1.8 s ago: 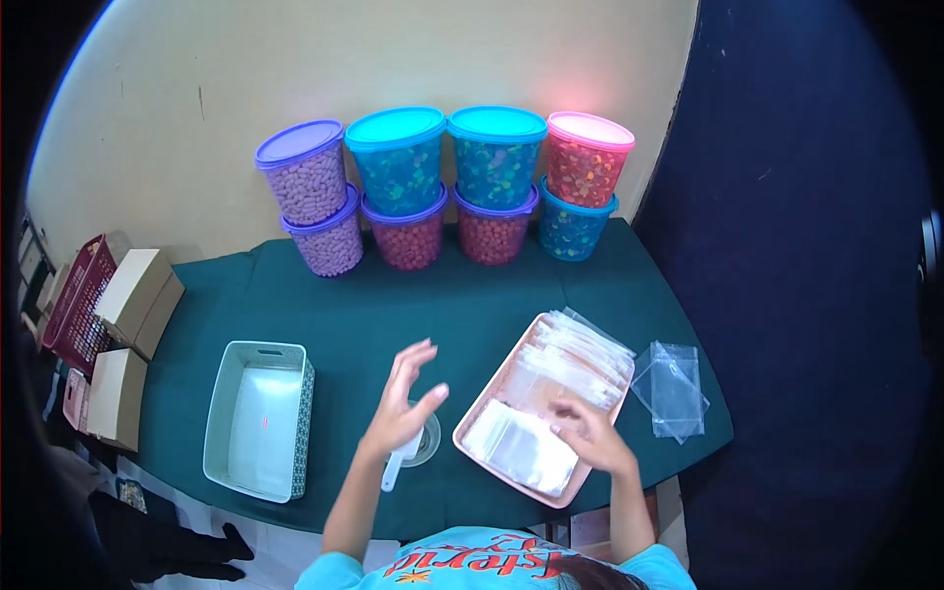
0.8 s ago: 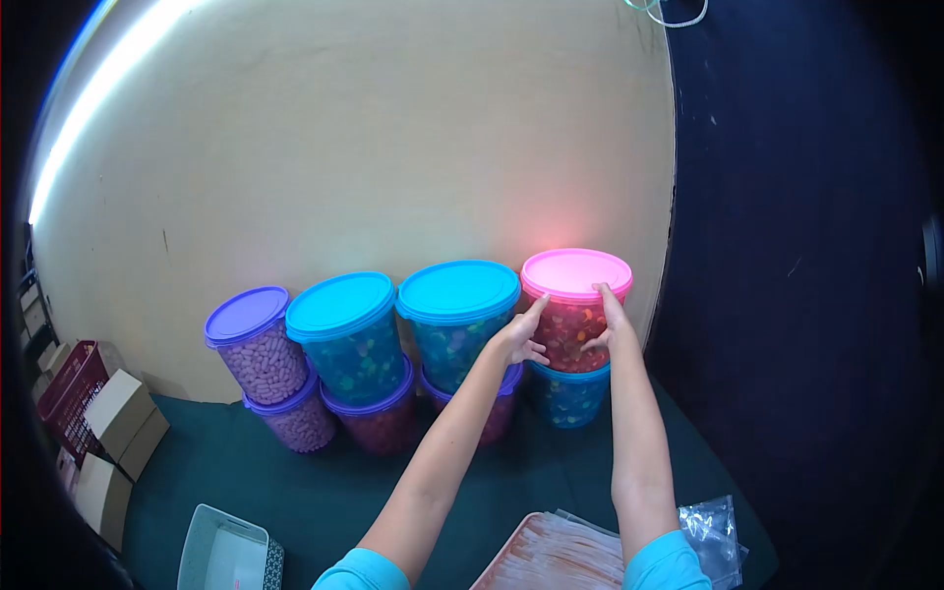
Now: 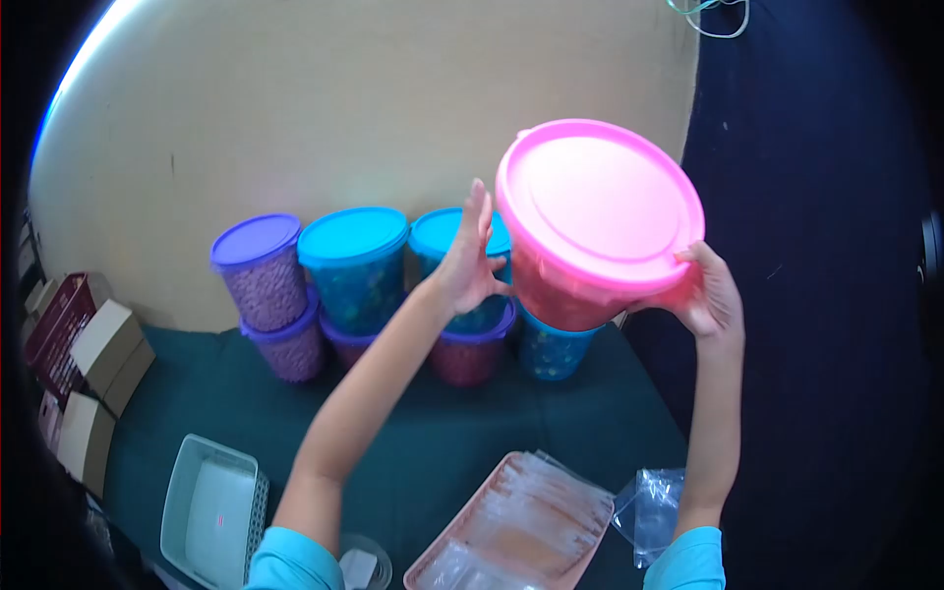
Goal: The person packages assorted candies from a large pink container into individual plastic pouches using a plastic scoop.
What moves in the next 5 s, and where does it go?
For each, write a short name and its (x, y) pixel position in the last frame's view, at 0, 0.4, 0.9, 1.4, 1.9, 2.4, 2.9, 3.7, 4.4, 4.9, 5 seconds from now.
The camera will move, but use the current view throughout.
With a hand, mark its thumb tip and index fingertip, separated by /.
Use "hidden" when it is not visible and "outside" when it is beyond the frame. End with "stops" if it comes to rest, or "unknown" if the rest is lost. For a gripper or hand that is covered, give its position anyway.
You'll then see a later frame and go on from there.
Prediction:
pink candy container: (578, 273) (393, 538) (211, 582) (221, 553) (270, 533) (326, 544) stops
round pink lid: (600, 202) (313, 467) (163, 585) (141, 523) (205, 514) (297, 528) stops
small clear bowl: (363, 565) (363, 565) (363, 565) (363, 565) outside outside outside outside outside outside outside
translucent plastic scoop: (357, 571) (357, 571) (357, 571) (357, 571) outside outside outside outside outside outside outside
pink basket of pouches: (512, 538) (512, 538) (512, 538) (512, 538) (512, 538) (512, 538) (508, 548) (541, 554) (531, 562) stops
left hand: (469, 183)/(503, 204) (119, 500)/(175, 494) unknown
right hand: (679, 252)/(656, 227) (557, 544)/(501, 499) outside/(205, 565) outside/(395, 589) outside outside outside outside outside outside outside

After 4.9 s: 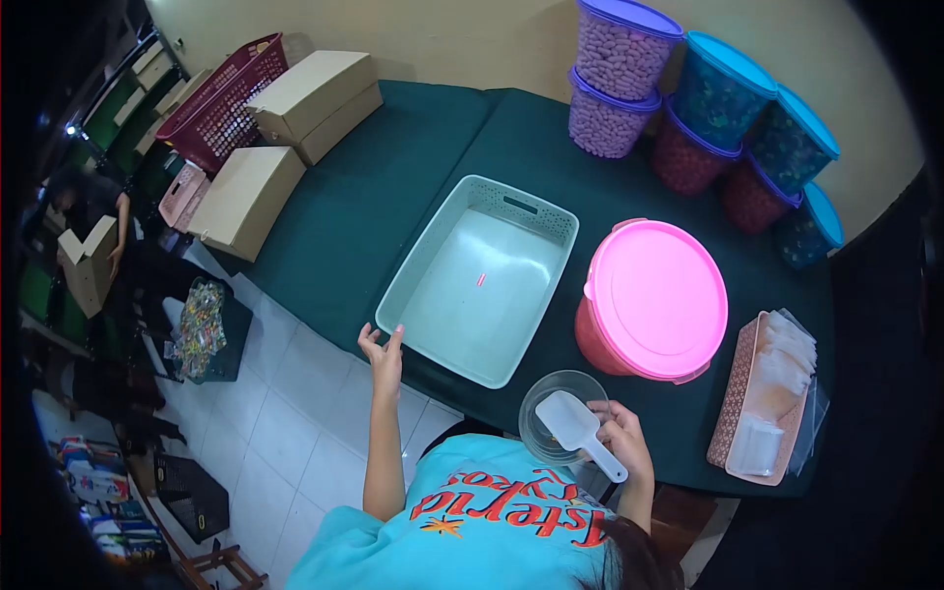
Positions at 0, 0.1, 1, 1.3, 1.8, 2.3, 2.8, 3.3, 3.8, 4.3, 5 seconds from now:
pink candy container: (631, 322) (631, 322) (631, 322) (631, 322) (631, 322) (641, 329) (628, 355) (631, 353) stops
round pink lid: (658, 298) (658, 298) (658, 298) (658, 298) (658, 298) (659, 308) (643, 347) (643, 347) (749, 253) (686, 260) (682, 266)
small clear bowl: (565, 417) (558, 411) (652, 429) (691, 408) (692, 390) (701, 394) stops
translucent plastic scoop: (577, 429) (566, 423) (646, 446) (685, 424) (689, 407) (697, 409) stops
pale green basket: (478, 280) (479, 280) (510, 273) stops
left hand: (397, 328)/(369, 325) (395, 319)/(370, 309) (418, 316)/(417, 307) (411, 302)/(397, 288) (564, 311)/(572, 300) (585, 345)/(587, 332) (582, 435)/(580, 433) (582, 437)/(586, 427) (586, 440)/(603, 414) (586, 438)/(598, 415) (580, 434)/(597, 412)
right hand: (602, 429)/(589, 408) (591, 424)/(581, 403) (659, 458)/(663, 447) (694, 437)/(693, 427) (713, 415)/(715, 407) (659, 359)/(665, 342) (580, 408)/(601, 404) (585, 416)/(606, 410) (786, 298)/(798, 299) (728, 283)/(714, 279) (731, 388)/(735, 380)

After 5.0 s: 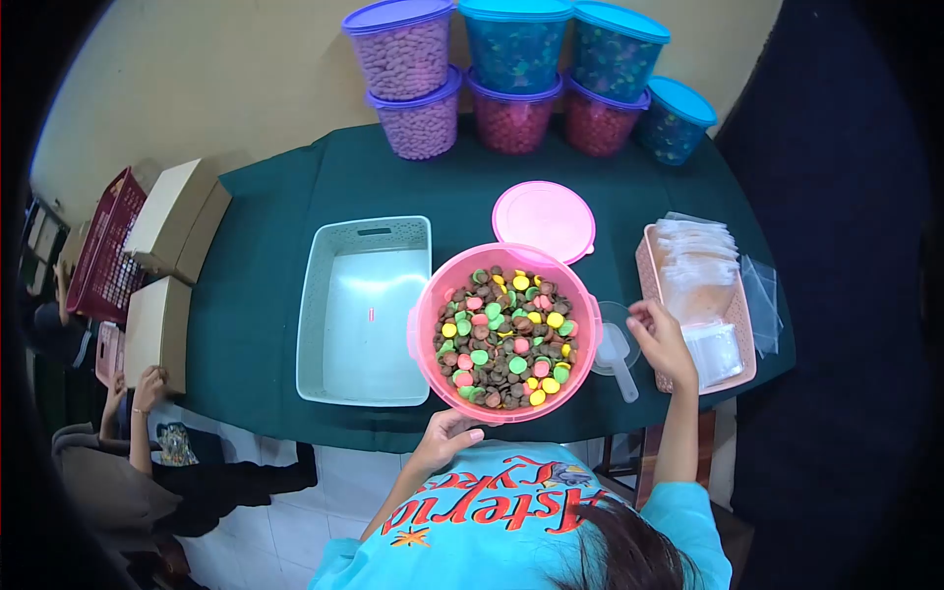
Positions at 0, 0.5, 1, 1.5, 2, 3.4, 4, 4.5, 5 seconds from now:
translucent plastic scoop: (615, 355) (615, 355) (615, 355) (615, 355) (615, 355) (615, 355) (615, 355) (615, 349) (639, 329)
clear plastic zip pouch: hidden hidden (710, 352) (746, 347) (652, 466) (446, 470) (459, 461) (398, 408) (428, 401)
left hand: (479, 437)/(490, 410) (530, 464)/(547, 451) (640, 422)/(645, 416) (650, 429)/(653, 414) (648, 497)/(657, 406) (438, 520)/(486, 436) (437, 516)/(491, 411) (414, 462)/(398, 357) (462, 460)/(419, 352)
right hand: (630, 324)/(633, 313) (665, 435)/(672, 429) (689, 372)/(697, 359) (766, 364)/(761, 352) (672, 438)/(669, 435) (468, 492)/(467, 481) (495, 503)/(498, 488) (628, 371)/(641, 358) (658, 346)/(666, 334)

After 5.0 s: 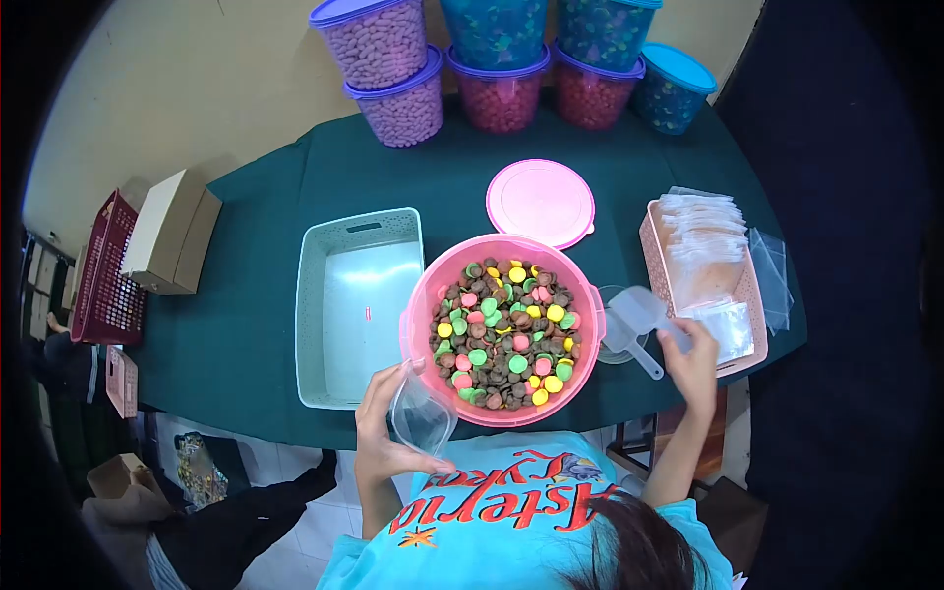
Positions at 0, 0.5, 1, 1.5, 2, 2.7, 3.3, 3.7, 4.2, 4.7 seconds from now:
translucent plastic scoop: (646, 316) (593, 353) (563, 359) (558, 365) (535, 342) (514, 330) (478, 334) (541, 335) (511, 377) hidden
clear plastic zip pouch: (422, 416) (436, 417) (443, 414) (445, 414) (422, 407) (405, 397) (404, 392) (451, 380) (485, 395) (414, 391)
left hand: (461, 473)/(408, 365) (468, 471)/(427, 366) (475, 469)/(435, 364) (474, 466)/(434, 362) (460, 461)/(413, 357) (444, 447)/(398, 353) (446, 431)/(390, 345) (477, 429)/(433, 334) (514, 440)/(473, 340) (446, 438)/(401, 341)
right hand: (666, 335)/(675, 322) (612, 351)/(615, 327) (568, 346)/(560, 334) (578, 394)/(576, 380) (558, 364)/(552, 349) (546, 340)/(526, 308) (492, 371)/(487, 308) (568, 376)/(549, 294) (557, 403)/(543, 362) (605, 327)/(599, 307)

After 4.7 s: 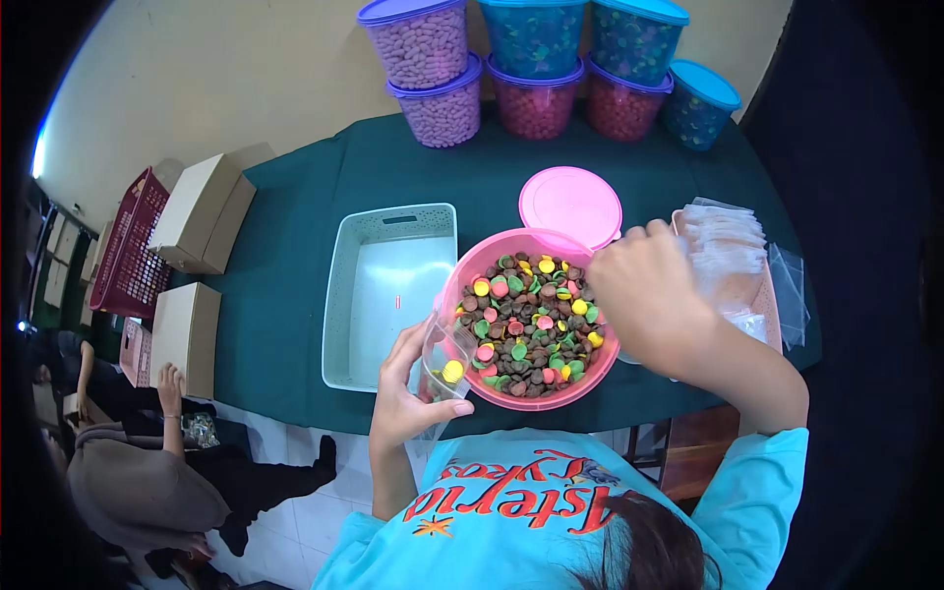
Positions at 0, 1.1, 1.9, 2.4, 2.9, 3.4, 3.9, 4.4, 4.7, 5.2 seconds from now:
translucent plastic scoop: hidden (573, 305) (517, 306) (605, 248) (580, 306) (591, 297) (617, 313) stops
clear plastic zip pouch: (445, 363) (448, 365) (445, 366) (498, 328) (546, 339) (477, 340) (511, 323) (556, 338) (551, 336) (541, 348)
left hand: (472, 411)/(436, 315) (473, 419)/(443, 322) (469, 418)/(439, 324) (531, 377)/(491, 266) (571, 386)/(543, 283) (510, 391)/(462, 277) (562, 365)/(479, 260) (502, 329)/(517, 323) (496, 330)/(508, 338) (548, 376)/(534, 313)
right hand: (630, 309)/(625, 290) (588, 331)/(580, 278) (536, 337)/(530, 281) (646, 291)/(609, 205) (622, 347)/(611, 292) (608, 327)/(606, 265) (542, 383)/(532, 348) (611, 346)/(596, 302) (601, 332)/(583, 337) (582, 324)/(574, 340)

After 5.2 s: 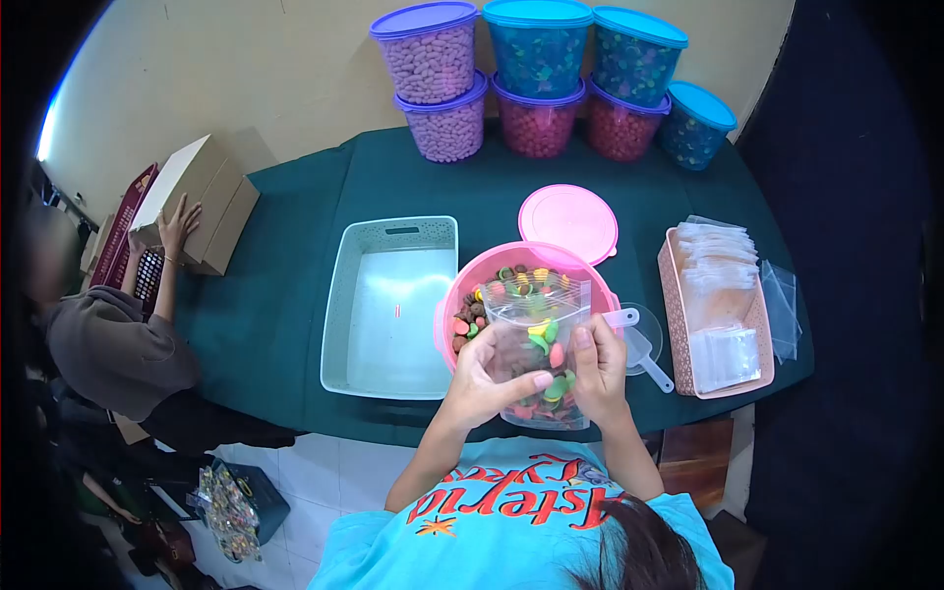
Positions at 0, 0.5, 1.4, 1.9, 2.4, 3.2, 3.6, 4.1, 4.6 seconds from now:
clear plastic zip pouch: (540, 353) (511, 343) (521, 334) (533, 350) (531, 363) (535, 379) (532, 385) stops
left hand: (547, 379)/(534, 320) (512, 351)/(499, 311) (535, 359)/(533, 332) (542, 372)/(540, 350) (494, 298)/(491, 308) (502, 333)/(495, 342) (513, 344)/(510, 346) (521, 349)/(519, 349) (518, 350)/(528, 342)
right hand: (579, 331)/(571, 347) (540, 412)/(550, 372) (553, 401)/(560, 364) (569, 386)/(573, 355) (562, 315)/(555, 303) (554, 337)/(552, 336) (550, 343)/(550, 346) (537, 349)/(538, 351) (527, 350)/(535, 338)

